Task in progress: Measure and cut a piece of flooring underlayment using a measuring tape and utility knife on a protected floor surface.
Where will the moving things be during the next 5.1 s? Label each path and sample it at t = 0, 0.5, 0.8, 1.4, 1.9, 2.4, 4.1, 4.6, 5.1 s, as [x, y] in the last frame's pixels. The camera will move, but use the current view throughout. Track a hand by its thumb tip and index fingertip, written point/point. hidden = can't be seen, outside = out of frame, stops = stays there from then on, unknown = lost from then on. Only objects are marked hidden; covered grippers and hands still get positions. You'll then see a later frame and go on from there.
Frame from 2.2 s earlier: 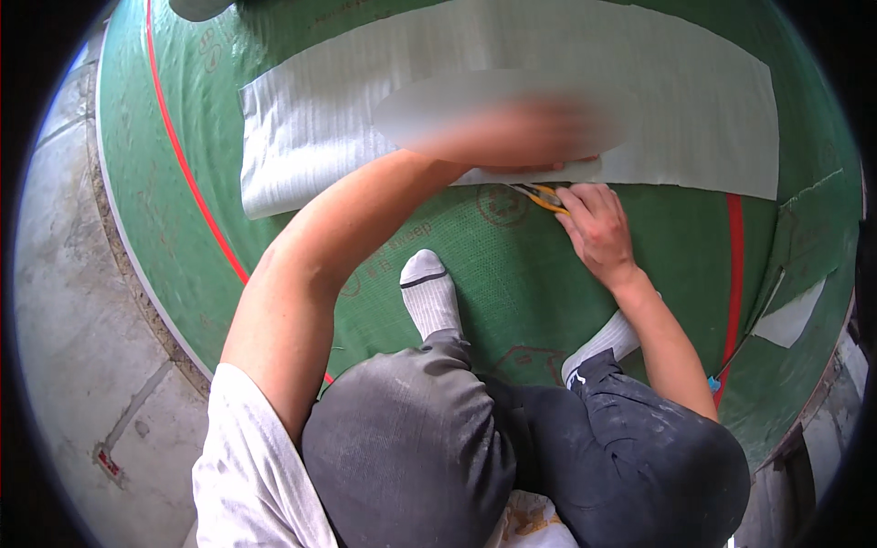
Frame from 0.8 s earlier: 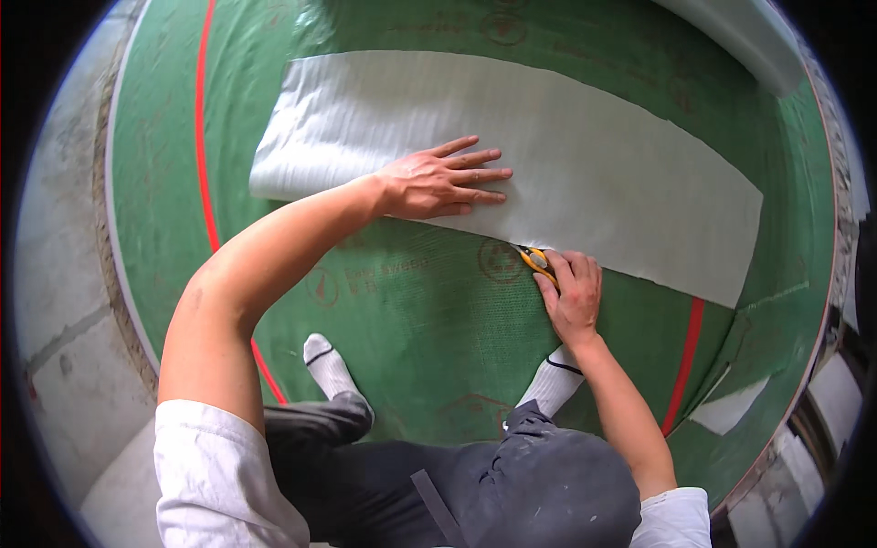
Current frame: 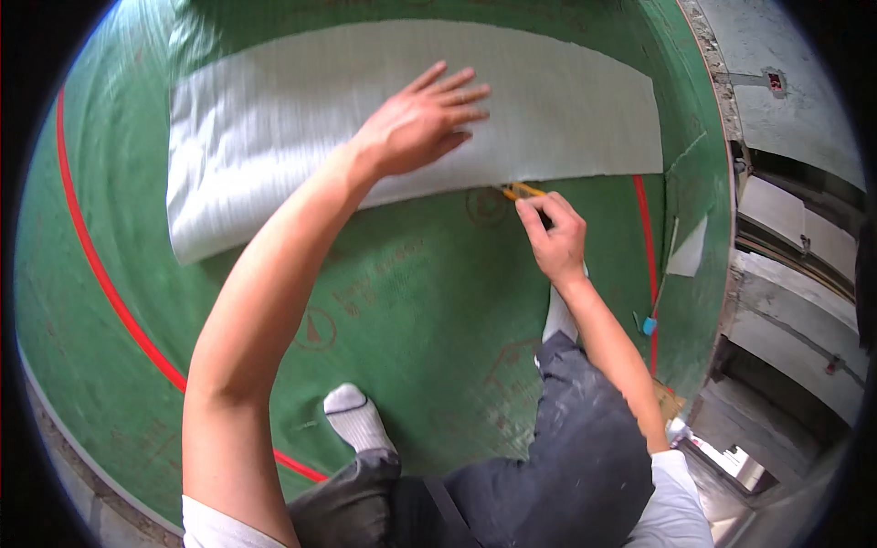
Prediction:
yellow utility knife: [523, 195] [543, 205] [543, 205] [528, 199] [521, 199] [515, 203] [465, 207] [439, 215] [437, 214]
left hand: [469, 141]/[487, 117] [432, 151]/[447, 127] [439, 170]/[466, 146] [454, 177]/[488, 162] unknown
right hand: [524, 209]/[528, 211] [374, 415]/[376, 405] [401, 380]/[401, 370] [513, 216]/[529, 189] [522, 219]/[526, 196] [515, 225]/[519, 201] [472, 232]/[472, 207] [449, 236]/[451, 212] [448, 235]/[449, 209]

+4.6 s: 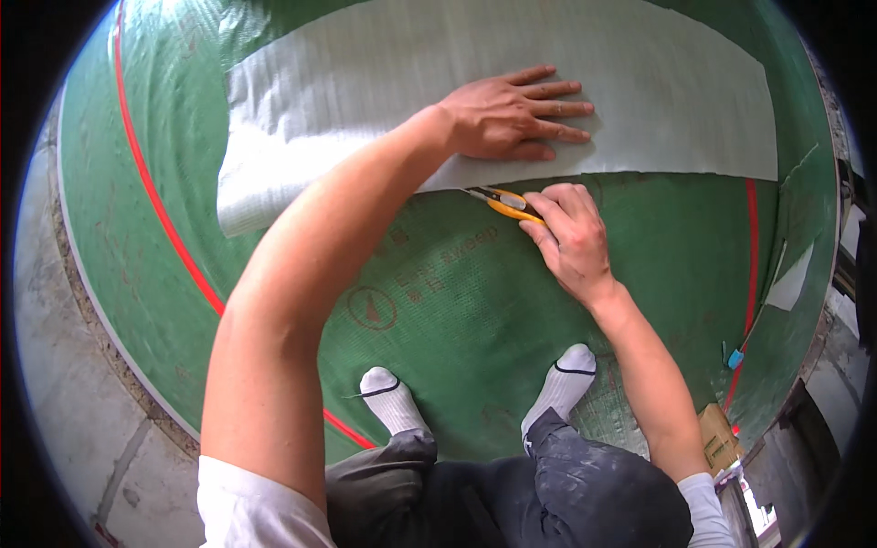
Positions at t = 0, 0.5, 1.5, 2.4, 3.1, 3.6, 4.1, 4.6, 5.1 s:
yellow utility knife: [511, 205] [510, 204] [493, 204] [468, 203] [453, 210] [426, 212] [423, 208] [423, 209] [422, 216]
left hand: [551, 157]/[588, 138] [469, 178]/[507, 151] [475, 175]/[514, 145] unknown
right hand: [529, 227]/[531, 201] [528, 225]/[529, 196] [525, 222]/[522, 193] [504, 218]/[497, 188] [486, 223]/[481, 196] [468, 226]/[458, 198] [457, 218]/[453, 189] stops

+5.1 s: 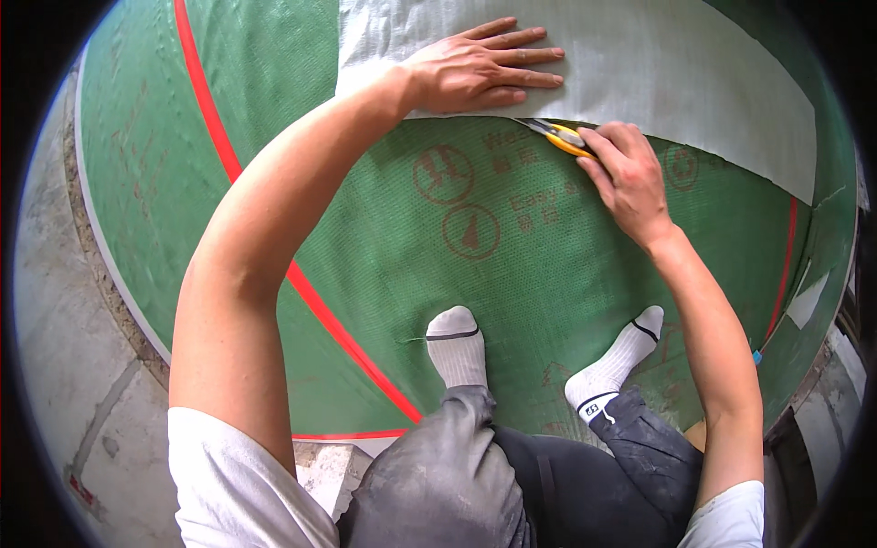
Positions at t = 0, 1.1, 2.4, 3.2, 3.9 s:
yellow utility knife: [566, 138] [517, 123] [496, 128] [506, 133] [486, 125]
left hand: [522, 97]/[560, 81] [533, 100]/[568, 79] [466, 94]/[503, 59] [472, 88]/[511, 58] [467, 85]/[506, 55]
right hand: [576, 155]/[577, 128] [540, 142]/[537, 114] [515, 149]/[514, 120] [525, 146]/[521, 119] [510, 140]/[506, 114]

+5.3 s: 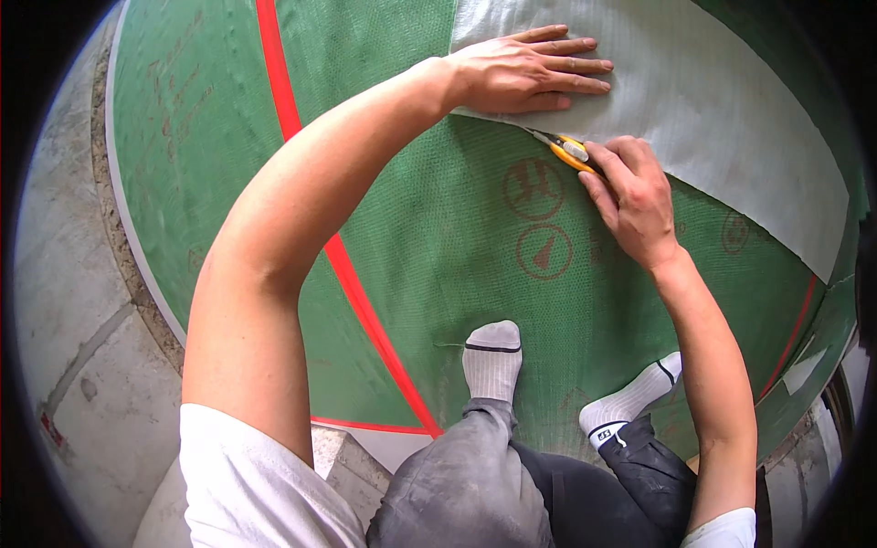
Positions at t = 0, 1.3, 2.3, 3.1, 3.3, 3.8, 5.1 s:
yellow utility knife: [570, 152] [577, 154] [578, 152] [572, 159] [563, 176] [583, 193] [563, 166]
white foam underlayment sheet: [688, 96] [688, 96] [688, 96] [688, 96] [688, 96] [688, 96] [704, 113]
right hand: [593, 173]/[598, 146] [591, 178]/[596, 151] [593, 176]/[599, 148] [587, 185]/[592, 157] [580, 203]/[585, 175] [599, 218]/[605, 191] [571, 189]/[581, 166]

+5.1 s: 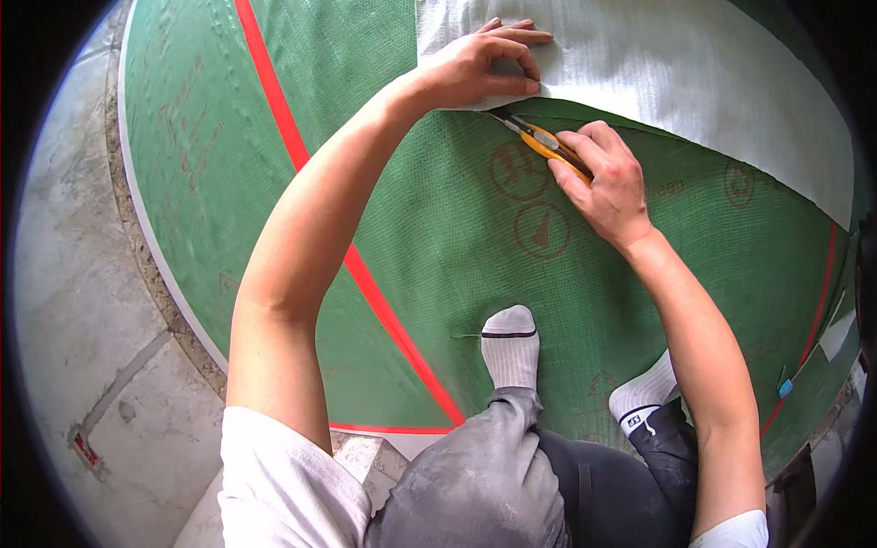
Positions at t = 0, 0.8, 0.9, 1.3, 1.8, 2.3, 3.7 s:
yellow utility knife: [544, 142] [525, 124] [520, 125] [525, 133] [509, 128] [515, 135] [481, 134]
left hand: [533, 92]/[532, 82] [527, 76]/[551, 38] [527, 79]/[553, 38] unknown
right hand: [557, 164]/[562, 139] [544, 144]/[546, 119] [542, 146]/[544, 121] [543, 153]/[543, 125] [528, 150]/[527, 123] [526, 151]/[526, 126] [499, 152]/[500, 126]

